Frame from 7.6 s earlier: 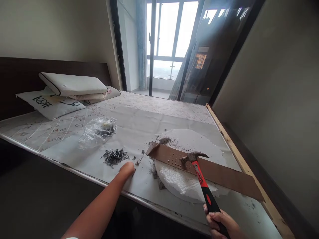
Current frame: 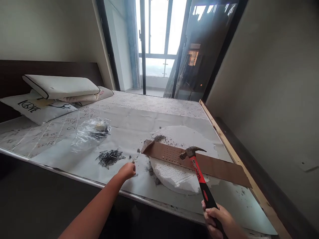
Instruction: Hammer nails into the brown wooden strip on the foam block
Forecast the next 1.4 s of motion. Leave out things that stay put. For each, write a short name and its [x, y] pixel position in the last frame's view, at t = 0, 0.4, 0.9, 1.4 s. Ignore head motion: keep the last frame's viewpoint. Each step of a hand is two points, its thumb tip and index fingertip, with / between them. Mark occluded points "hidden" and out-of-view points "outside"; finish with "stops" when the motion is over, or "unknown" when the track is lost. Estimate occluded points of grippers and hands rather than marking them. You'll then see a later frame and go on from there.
red and black claw hammer: [202, 184] [206, 181] [207, 175] [218, 177]
small metal nail: [136, 175] [143, 171] [185, 153] [188, 154]
left hand: [134, 173]/[135, 174] [141, 173]/[142, 174] [185, 156]/[183, 159] [188, 155]/[187, 159]
right hand: [205, 208]/[203, 209] [205, 202]/[204, 201] [211, 201]/[209, 199] [225, 205]/[220, 201]

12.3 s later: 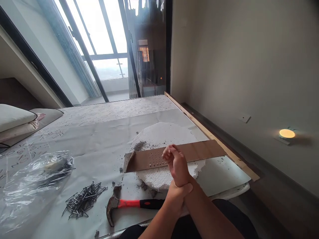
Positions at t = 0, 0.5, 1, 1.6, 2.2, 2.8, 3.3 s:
right hand: [165, 150]/[170, 158] [161, 163]/[167, 168] [154, 177]/[162, 180] [170, 158]/[167, 160] [151, 167]/[152, 172] stops

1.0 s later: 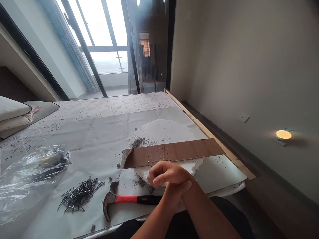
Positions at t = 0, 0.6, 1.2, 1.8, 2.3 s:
right hand: [152, 175]/[160, 178] [168, 156]/[165, 158] [148, 164]/[150, 169] stops

